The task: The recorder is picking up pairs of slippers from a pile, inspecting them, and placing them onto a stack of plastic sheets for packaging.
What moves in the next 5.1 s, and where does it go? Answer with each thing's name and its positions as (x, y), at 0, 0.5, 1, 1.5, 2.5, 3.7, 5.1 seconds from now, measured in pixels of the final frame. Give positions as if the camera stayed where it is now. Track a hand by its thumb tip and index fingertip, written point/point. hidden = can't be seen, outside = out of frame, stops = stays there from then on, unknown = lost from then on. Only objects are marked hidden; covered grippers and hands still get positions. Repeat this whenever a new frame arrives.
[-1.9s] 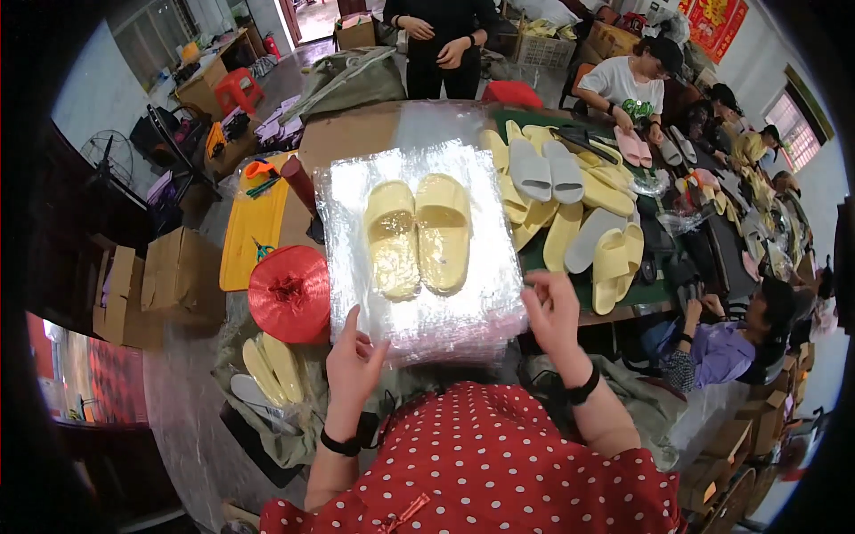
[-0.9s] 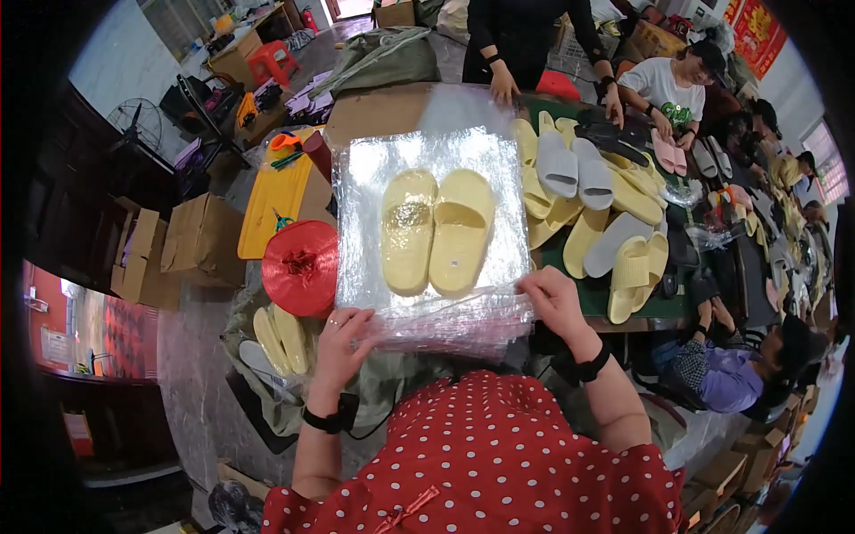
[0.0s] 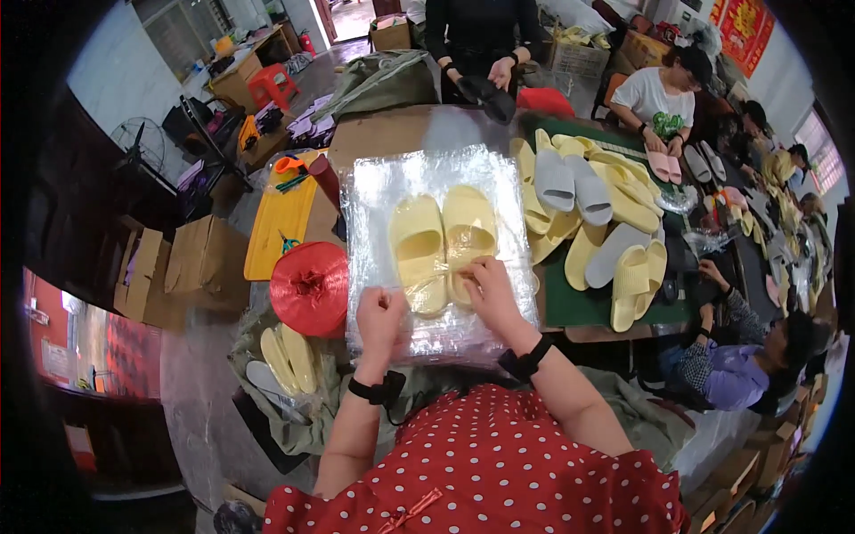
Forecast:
pair of yellow slippers in a clear bag: (444, 248) (446, 245) (470, 238) (339, 304) (306, 349) (286, 365) (286, 365)
pair of yellow slippers: (637, 283) (637, 283) (637, 283) (637, 283) (637, 283) (642, 282) (601, 295)
left hand: (397, 293)/(391, 298) (419, 275)/(400, 266) (444, 283)/(442, 262) (337, 358)/(329, 335) (292, 356)/(269, 366) (443, 311)/(436, 288) (465, 328)/(444, 275)
right hand: (467, 285)/(462, 273) (470, 281)/(467, 270) (508, 261)/(538, 225) (397, 344)/(397, 306) (563, 321)/(563, 314) (644, 294)/(649, 289) (608, 312)/(615, 313)

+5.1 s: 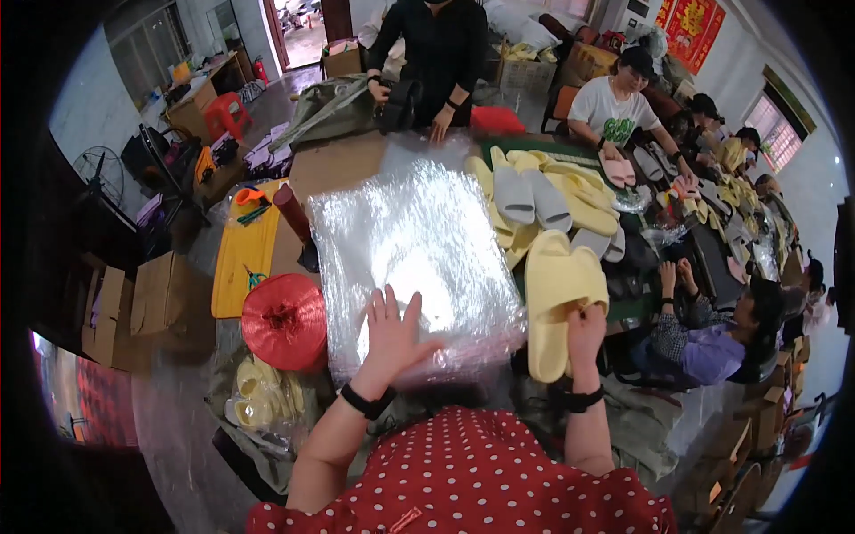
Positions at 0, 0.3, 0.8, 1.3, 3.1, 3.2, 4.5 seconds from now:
pair of yellow slippers: (564, 296) (583, 333) (480, 372) (458, 343) (435, 278) (434, 279) (465, 264)
clear plastic bag: (414, 267) (414, 267) (416, 266) (412, 283) (429, 284) (429, 285) (456, 272)
left hand: (439, 342)/(414, 294) (425, 345)/(414, 301) (416, 304)/(417, 289) (448, 339)/(461, 312) (364, 386)/(374, 360) (369, 386)/(382, 363) (397, 316)/(384, 289)
right hand: (573, 311)/(579, 312) (582, 337)/(583, 323) (504, 380)/(499, 362) (464, 339)/(474, 333) (513, 345)/(503, 334) (513, 342)/(505, 333) (446, 318)/(463, 280)

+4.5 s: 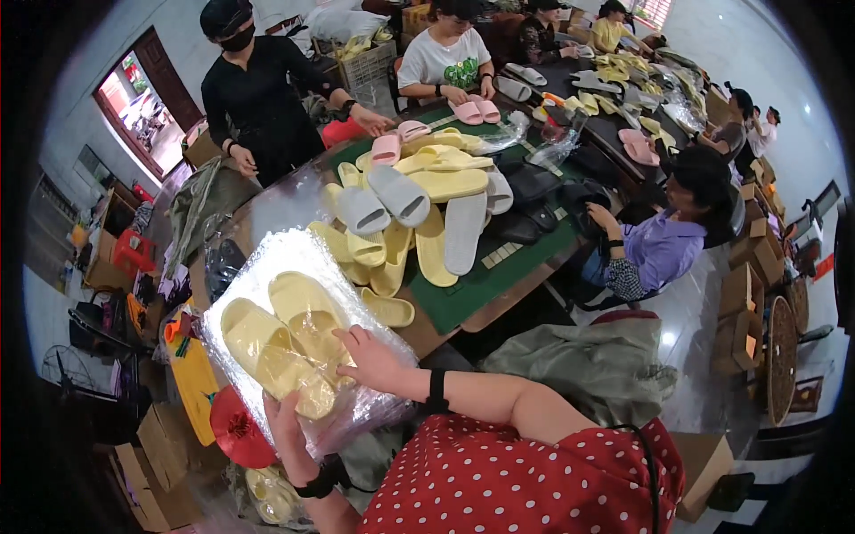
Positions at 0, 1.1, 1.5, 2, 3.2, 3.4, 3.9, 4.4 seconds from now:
pair of yellow slippers: (290, 343) outside (259, 495) (273, 509) stops
pair of black slippers: (521, 222) (521, 222) (521, 222) (521, 222) (521, 222) (521, 222) (483, 303) (528, 293)
clear plastic bag: (297, 347) outside (262, 497) (273, 509) stops
left hand: (296, 394)/(279, 372) outside (312, 500)/(301, 506) (345, 485)/(323, 484) (262, 471)/(238, 464) (300, 417)/(275, 393) (315, 418)/(285, 395) (317, 392)/(283, 379)
right hand: (340, 372)/(336, 331) (327, 347)/(316, 328) (344, 339)/(336, 326) (344, 346)/(336, 334) (404, 338)/(402, 329) (475, 286)/(480, 279) (486, 301)/(487, 294) (542, 286)/(543, 283)

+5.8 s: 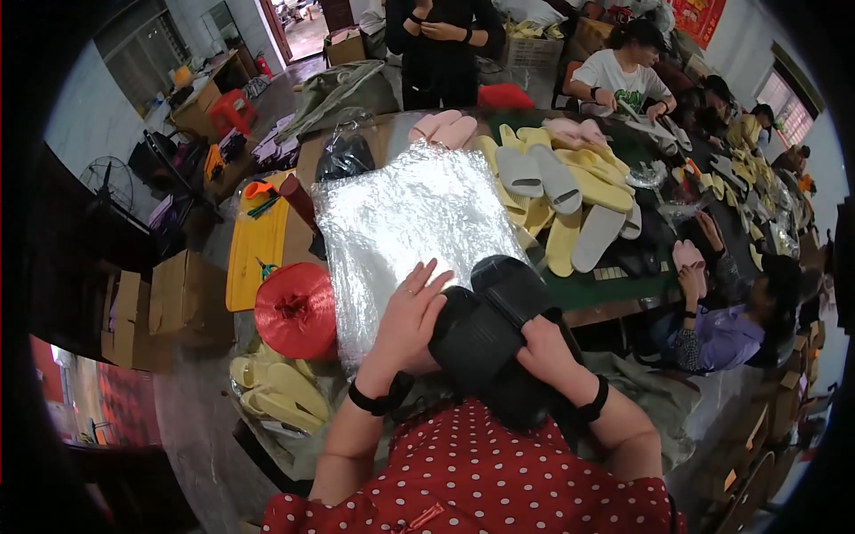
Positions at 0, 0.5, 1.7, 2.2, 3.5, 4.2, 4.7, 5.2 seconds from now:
pair of black slippers: (492, 340) (437, 260) (436, 251) (447, 255) (438, 254) (447, 246) (465, 218) (409, 230)
clear plastic bag: (414, 247) (424, 260) (428, 266) (433, 267) (430, 258) (432, 253) (441, 225) (398, 243)
left hand: (439, 296)/(446, 272) (456, 328)/(475, 299) (371, 349)/(373, 324) (396, 372)/(385, 335) (383, 314)/(363, 310) (390, 295)/(374, 291) (393, 302)/(393, 284) (375, 319)/(372, 295)
right hand: (518, 344)/(523, 337) (447, 266)/(455, 258) (530, 298)/(514, 281) (530, 296)/(531, 291) (474, 297)/(482, 259) (456, 294)/(488, 249) (475, 282)/(490, 265) (451, 289)/(464, 267)

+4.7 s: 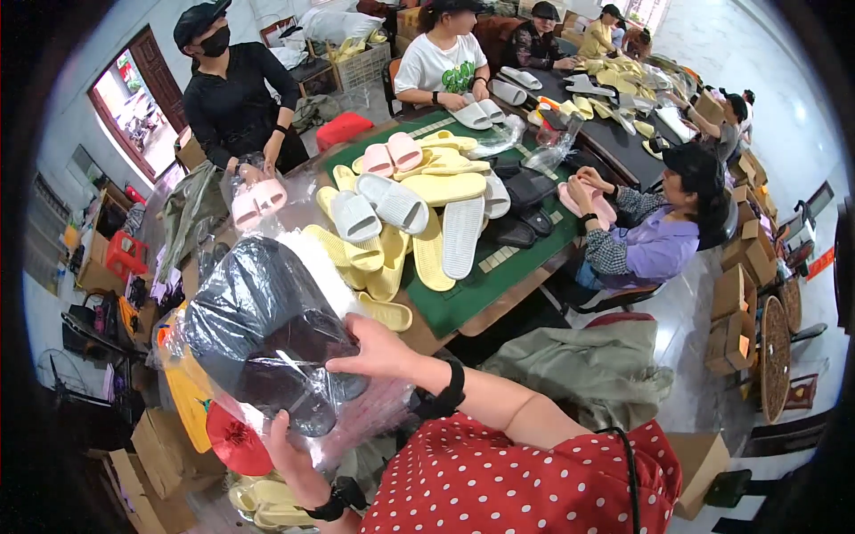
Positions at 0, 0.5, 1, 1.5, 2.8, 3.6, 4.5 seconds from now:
pair of black slippers: (274, 331) (258, 361) (245, 504) (301, 520) hidden hidden hidden
pair of gray slippers: (469, 230) (469, 230) (469, 230) (469, 230) (497, 202) (462, 263) (485, 273)
clear plastic bag: (274, 334) (260, 365) (247, 504) (301, 520) hidden hidden hidden
left hand: (279, 413)/(274, 395) (270, 436)/(262, 414) (275, 519)/(271, 514) (326, 494)/(320, 487) (324, 388)/(297, 359) (320, 389)/(297, 361) (323, 395)/(296, 367)
right hand: (331, 367)/(343, 339) (311, 385)/(319, 355) (301, 420)/(279, 400) (367, 393)/(366, 385) (502, 228)/(507, 223) (486, 295)/(483, 276) (525, 280)/(531, 252)

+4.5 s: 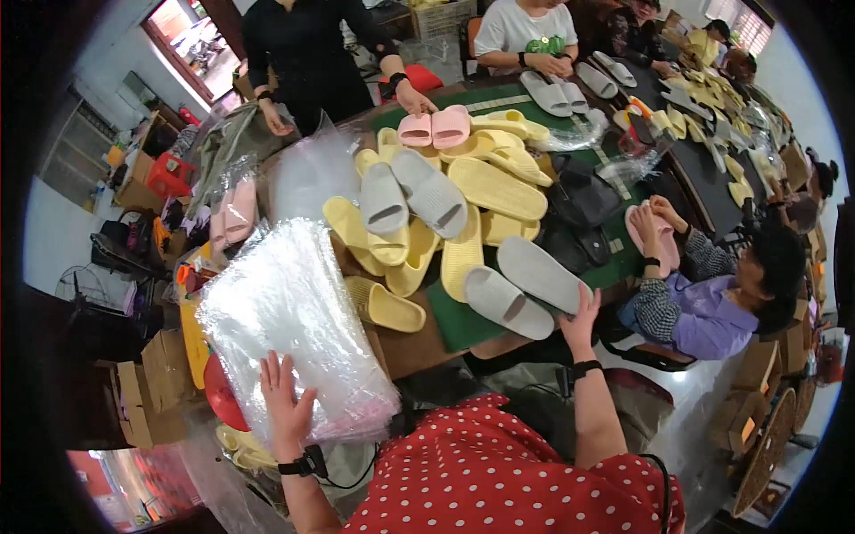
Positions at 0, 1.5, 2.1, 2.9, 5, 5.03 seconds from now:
pair of gray slippers: (525, 288) (505, 318) (316, 345) (387, 438) (268, 365) (266, 367)
left hand: (310, 392)/(288, 358) (328, 373)/(291, 343) (340, 412)/(320, 375) (295, 390)/(295, 373) (287, 442)/(278, 426) (276, 434)/(267, 423)
right hand: (565, 310)/(581, 283) (530, 322)/(528, 304) (331, 339)/(335, 324) (422, 440)/(418, 404) (381, 355)/(387, 357) (377, 352)/(384, 354)

